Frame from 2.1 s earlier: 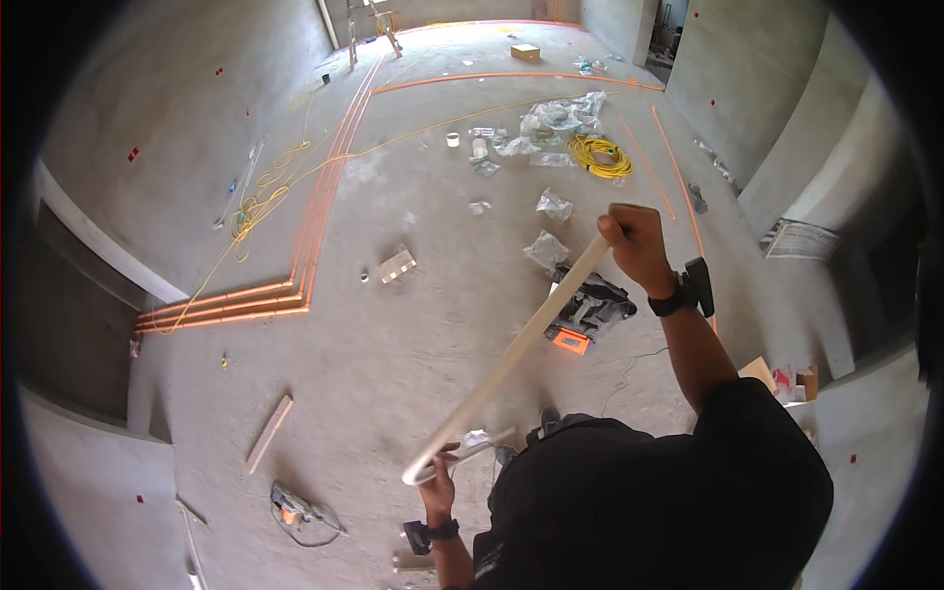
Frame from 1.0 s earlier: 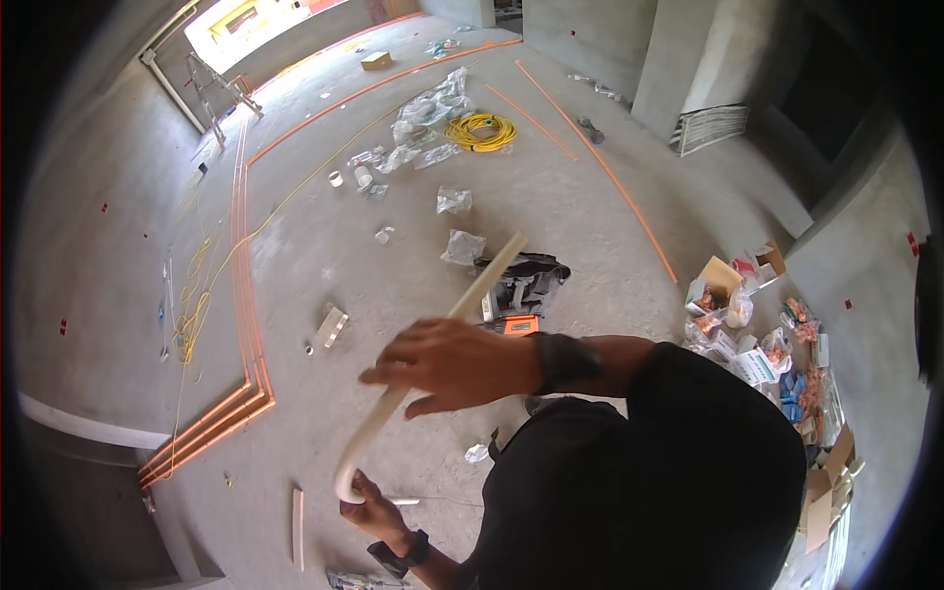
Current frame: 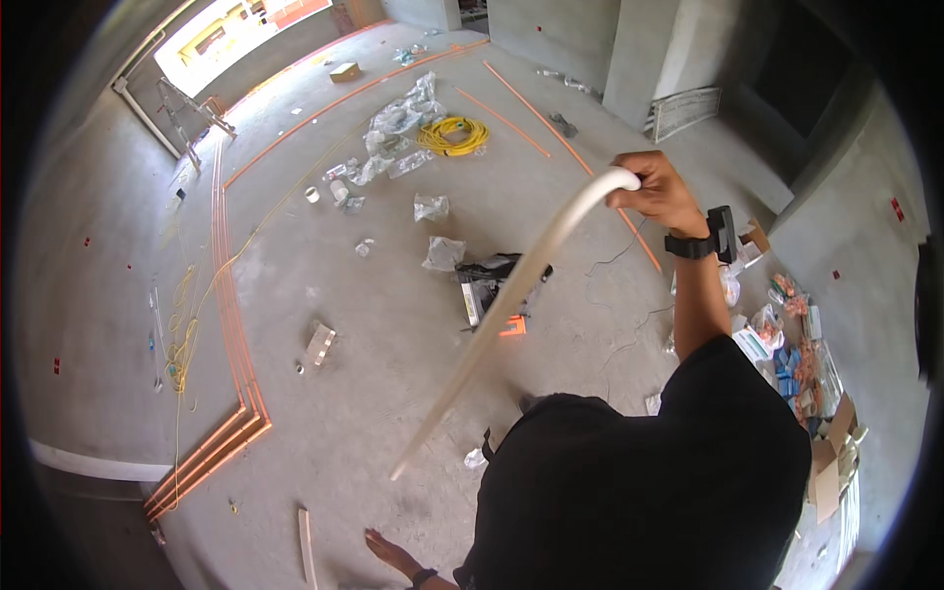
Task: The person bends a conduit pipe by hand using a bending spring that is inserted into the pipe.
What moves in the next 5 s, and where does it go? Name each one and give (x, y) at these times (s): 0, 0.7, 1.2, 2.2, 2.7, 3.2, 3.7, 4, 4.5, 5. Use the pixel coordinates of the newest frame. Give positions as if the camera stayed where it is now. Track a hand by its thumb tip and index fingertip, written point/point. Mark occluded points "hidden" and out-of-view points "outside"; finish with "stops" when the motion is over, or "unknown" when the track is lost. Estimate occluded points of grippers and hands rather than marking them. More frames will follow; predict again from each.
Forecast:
bent white conduit pipe: (590, 195) (405, 277) (411, 301) (402, 330) (308, 349) (347, 357) (355, 397) (351, 409) (339, 457) (335, 571)
left hand: (371, 525)/(367, 519) (375, 409)/(366, 408) (408, 430)/(405, 442) (403, 457)/(414, 478) (351, 482)/(372, 493) (374, 473)/(404, 480) (402, 483)/(437, 484) (406, 483)/(440, 485) (425, 502)/(447, 510) (387, 581)/(395, 573)
right hand: (607, 199)/(615, 190) (474, 281)/(480, 283) (471, 286)/(463, 271) (481, 288)/(479, 284) (511, 267)/(527, 275) (486, 197)/(470, 237) (459, 218)/(455, 247) (459, 229)/(451, 249) (462, 313)/(446, 295) (425, 401)/(418, 385)

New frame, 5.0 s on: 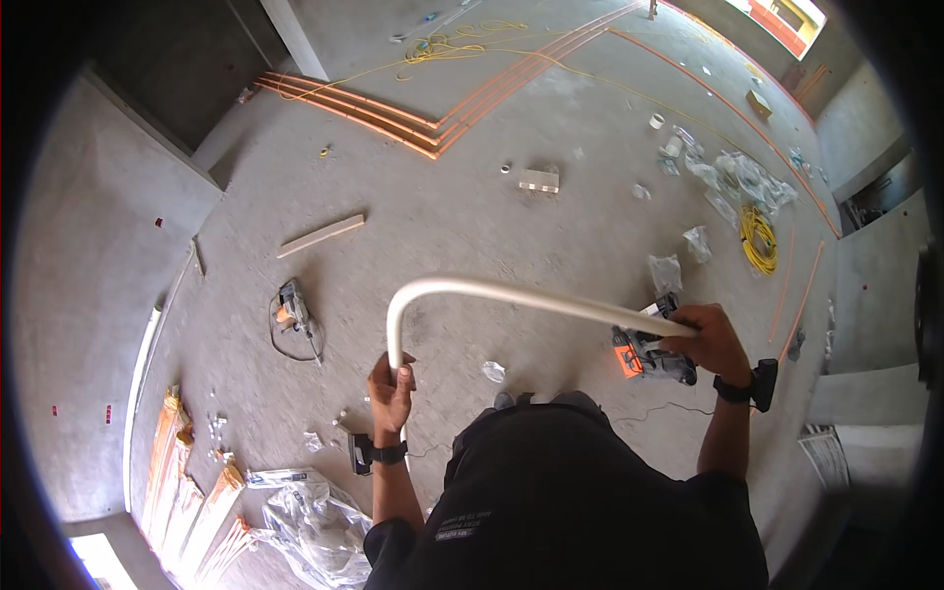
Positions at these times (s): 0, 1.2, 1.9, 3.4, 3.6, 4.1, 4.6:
bent white conduit pipe: (401, 298) (406, 126) (317, 78) (252, 105) (240, 120) (233, 152) (251, 129)
bending spring with pull wire: hidden hidden hidden (281, 4) (307, 11) outside (400, 3)
left hand: (409, 359)/(412, 360) (399, 144)/(382, 163) (323, 80)/(325, 95) (271, 93)/(266, 99) (260, 110)/(256, 116) (232, 136)/(233, 146) (237, 117)/(240, 127)
right hand: (662, 343)/(668, 331) (424, 97)/(429, 100) (321, 63)/(338, 60) outside outside outside outside

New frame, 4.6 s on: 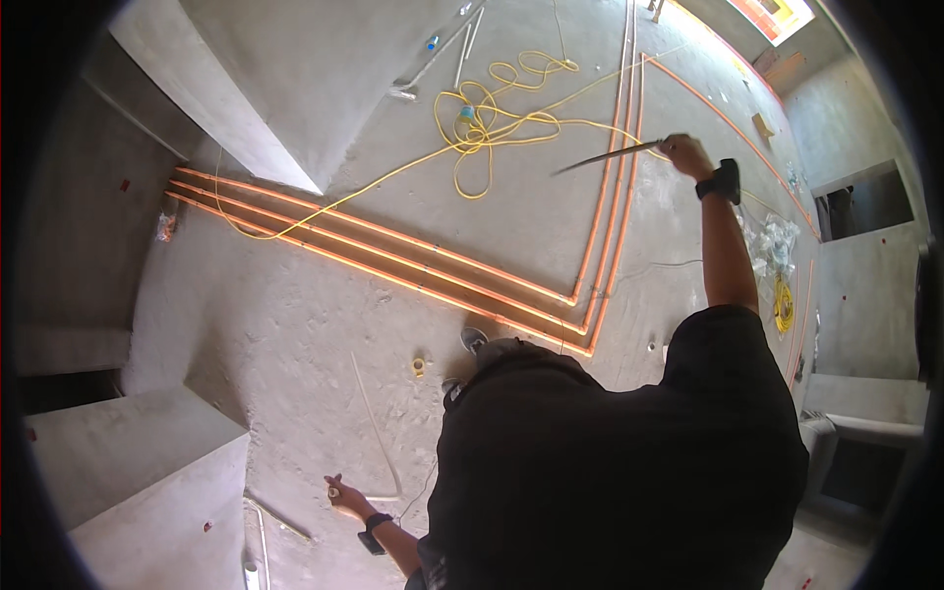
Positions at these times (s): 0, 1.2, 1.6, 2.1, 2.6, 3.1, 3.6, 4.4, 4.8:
bent white conduit pipe: (397, 494) (389, 483) (405, 482) (382, 448) (360, 345) (364, 171) (406, 43) outside outside
bending spring with pull wire: (608, 155) (532, 316) (533, 262) (479, 222) (496, 216) (510, 177) (564, 171) (623, 45) outside
left hand: (326, 476)/(339, 478) (276, 457)/(294, 465) (297, 455)/(320, 471) (283, 412)/(304, 437) (283, 273)/(296, 303) (349, 122)/(349, 144) (404, 18)/(398, 30) outside outside
right hand: (649, 140)/(657, 142) (594, 301)/(596, 302) (583, 209)/(584, 210) (592, 190)/(591, 193) (618, 167)/(612, 163) (643, 152)/(642, 153) (629, 133)/(630, 134) (671, 27)/(673, 31) outside

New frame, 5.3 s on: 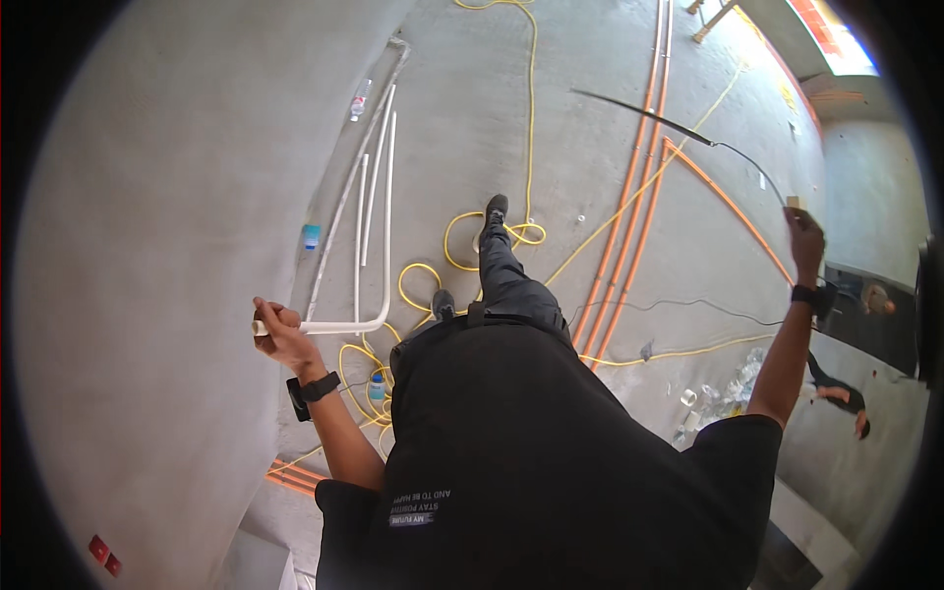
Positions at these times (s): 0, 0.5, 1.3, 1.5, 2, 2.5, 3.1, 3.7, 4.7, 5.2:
bent white conduit pipe: (381, 320) (428, 159) (389, 71) (398, 68) (414, 159) (527, 178) (496, 146) (431, 57) (664, 50) (667, 47)
bending spring with pull wire: (646, 114) (611, 113) (565, 161) stops
straight white conduit pipe: (358, 236) (358, 236) (358, 236) (358, 236) (358, 236) (361, 230) (371, 216) (471, 149) (588, 35) (609, 14)
small white pipe coupling: (364, 159) (364, 159) (364, 159) (364, 159) (364, 159) (366, 180) (375, 171) (491, 91) (656, 84) (683, 102)
left hand: (256, 296)/(278, 317) (242, 167)/(265, 197) (348, 56)/(336, 79) (338, 58)/(329, 81) (338, 118)/(347, 125) (368, 204)/(357, 208) (373, 188)/(367, 189) (453, 110)/(455, 99) (648, 45)/(643, 41) (669, 26)/(658, 16)
right hand: (787, 206)/(790, 207) (663, 212)/(661, 215) (515, 122)/(504, 88) (507, 123)/(496, 105) (510, 177)/(514, 174) (553, 190)/(560, 184) (511, 158)/(517, 158) (481, 82)/(483, 77) (676, 78)/(688, 86) (688, 96)/(696, 104)

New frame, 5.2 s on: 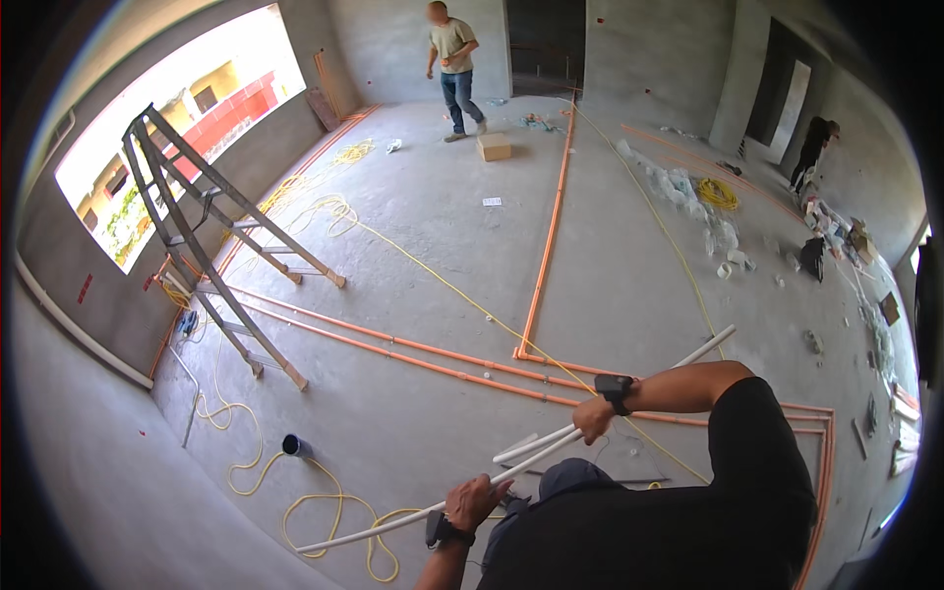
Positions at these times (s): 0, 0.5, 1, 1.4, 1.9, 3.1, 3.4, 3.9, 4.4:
bent white conduit pipe: (509, 456) (519, 336) (485, 395) (422, 471) (412, 509) (176, 457) (160, 463) (124, 429) (119, 385)
straight white conduit pipe: (450, 503) (424, 524) (445, 589) (502, 583) (502, 583) hidden hidden hidden hidden
small white pipe coupling: (581, 431) (589, 376) (559, 402) (534, 430) (500, 434) (332, 344) (247, 363) (200, 357) (190, 335)
left hand: (504, 479)/(483, 487) (429, 484)/(425, 502) (437, 582)/outside (376, 520)/(405, 503) (349, 489)/(356, 479) (151, 449)/(157, 462) (135, 461)/(144, 472) (110, 426)/(115, 435) (110, 380)/(113, 388)
right hand: (591, 439)/(594, 426) (584, 380)/(592, 373) (547, 412)/(555, 403) (519, 439)/(529, 426) (487, 443)/(490, 432) (314, 348)/(323, 347) (229, 362)/(234, 363) (183, 355)/(187, 357) (177, 334)/(181, 334)

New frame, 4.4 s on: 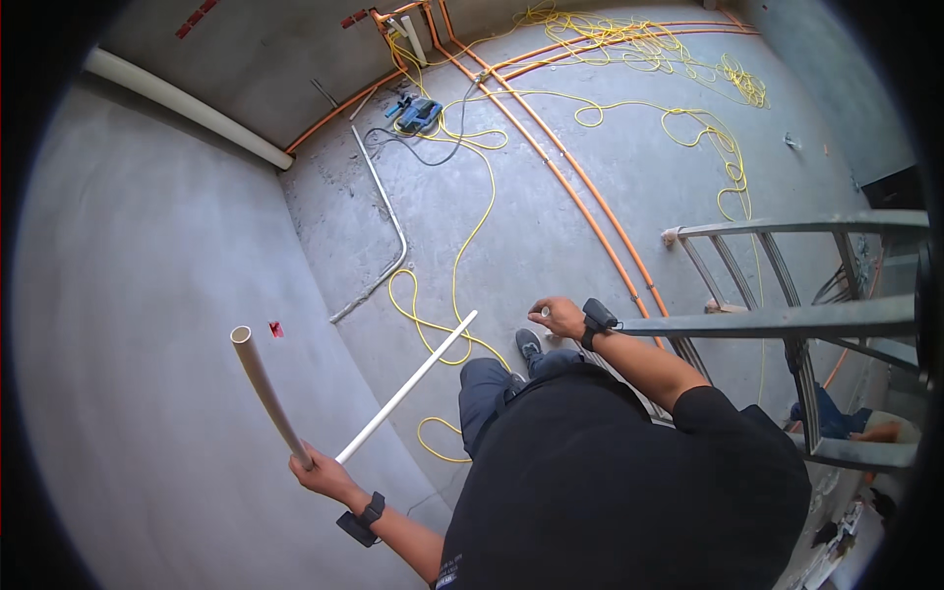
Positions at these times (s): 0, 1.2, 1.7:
bent white conduit pipe: (341, 459) (262, 141) (284, 128)
small white pipe coupling: (544, 311) (363, 129) (322, 123)
left hand: (296, 439)/(303, 445) (261, 115)/(259, 126) (297, 126)/(298, 131)
right hand: (529, 314)/(532, 310) (354, 130)/(360, 133) (310, 124)/(317, 131)

